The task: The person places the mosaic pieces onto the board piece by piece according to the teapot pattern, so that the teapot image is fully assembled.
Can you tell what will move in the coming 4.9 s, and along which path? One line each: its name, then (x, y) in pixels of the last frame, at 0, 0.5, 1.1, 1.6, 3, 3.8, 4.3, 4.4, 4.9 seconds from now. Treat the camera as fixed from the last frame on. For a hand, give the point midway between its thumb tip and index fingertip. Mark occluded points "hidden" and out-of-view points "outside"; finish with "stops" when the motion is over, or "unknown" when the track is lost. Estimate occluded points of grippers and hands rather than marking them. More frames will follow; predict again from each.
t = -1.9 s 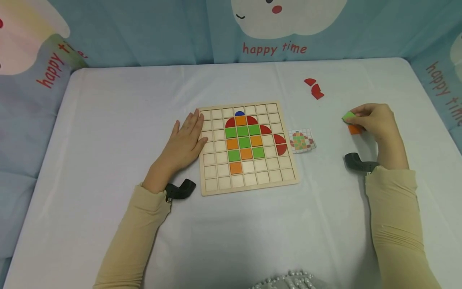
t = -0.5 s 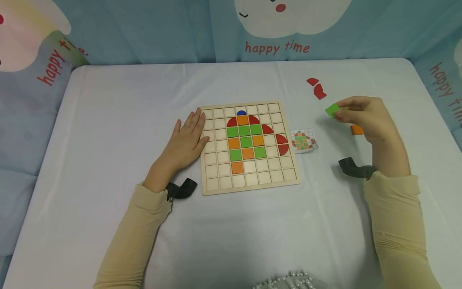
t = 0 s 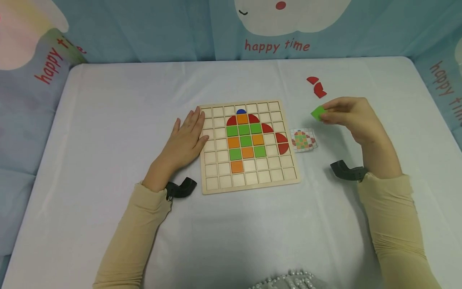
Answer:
green square tile: (318, 113) (299, 123) (273, 145) (259, 162) (250, 165) stops
right hand: (318, 112) (299, 121) (272, 144) (258, 161) (249, 162) (248, 163) (249, 162) (251, 161) (286, 139)

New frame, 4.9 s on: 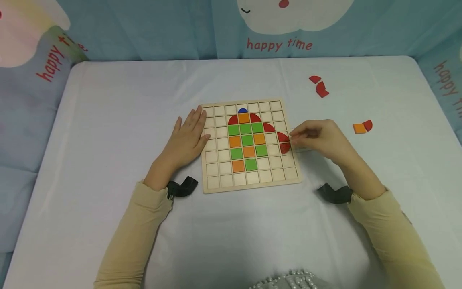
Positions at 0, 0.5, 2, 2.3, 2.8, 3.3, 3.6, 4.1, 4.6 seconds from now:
orange square tile: (359, 128) hidden (359, 128) (358, 128) (358, 126) (358, 126) (354, 125) (339, 126) (323, 132)
right hand: (288, 139) (335, 129) (359, 126) (360, 128) (362, 128) (360, 124) (357, 123) (340, 124) (325, 131)

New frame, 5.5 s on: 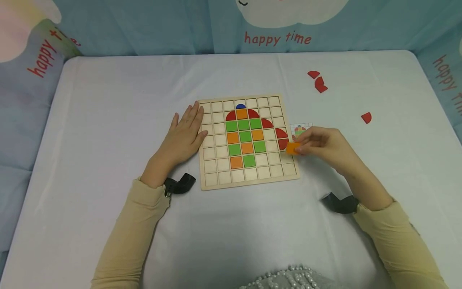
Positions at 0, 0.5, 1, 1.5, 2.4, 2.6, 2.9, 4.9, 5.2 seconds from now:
orange square tile: (293, 149) (266, 160) (263, 159) stops
right hand: (292, 146) (266, 159) (263, 157) (262, 157) (276, 145) (285, 136) (308, 120) (367, 113) (365, 115)

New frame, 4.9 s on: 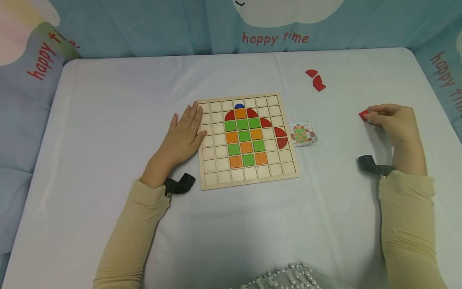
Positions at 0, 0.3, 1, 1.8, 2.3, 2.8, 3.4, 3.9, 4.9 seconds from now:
red quarter-circle tile: (364, 115) (364, 114) (365, 115) (352, 111) (327, 119) (297, 137) (279, 153) (273, 156) (272, 157)
right hand: (365, 111) (363, 113) (363, 113) (355, 105) (330, 114) (301, 131) (280, 149) (275, 153) (320, 94)

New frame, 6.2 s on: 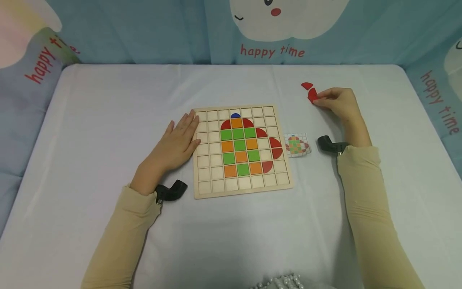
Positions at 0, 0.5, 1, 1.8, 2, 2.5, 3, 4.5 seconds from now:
red quarter-circle tile: (313, 99) (316, 98) (310, 97) (283, 98) (261, 106) (209, 135) (203, 148) (204, 149)
right hand: (313, 97) (313, 98) (312, 95) (283, 95) (261, 103) (207, 134) (198, 146) (205, 130)

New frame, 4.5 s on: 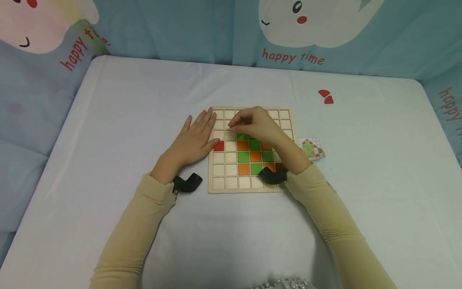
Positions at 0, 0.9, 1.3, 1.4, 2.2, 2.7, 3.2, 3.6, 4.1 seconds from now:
right hand: (225, 128) (314, 93) (325, 96) (326, 97) (327, 98) (325, 100) (326, 103) (328, 103) (339, 100)

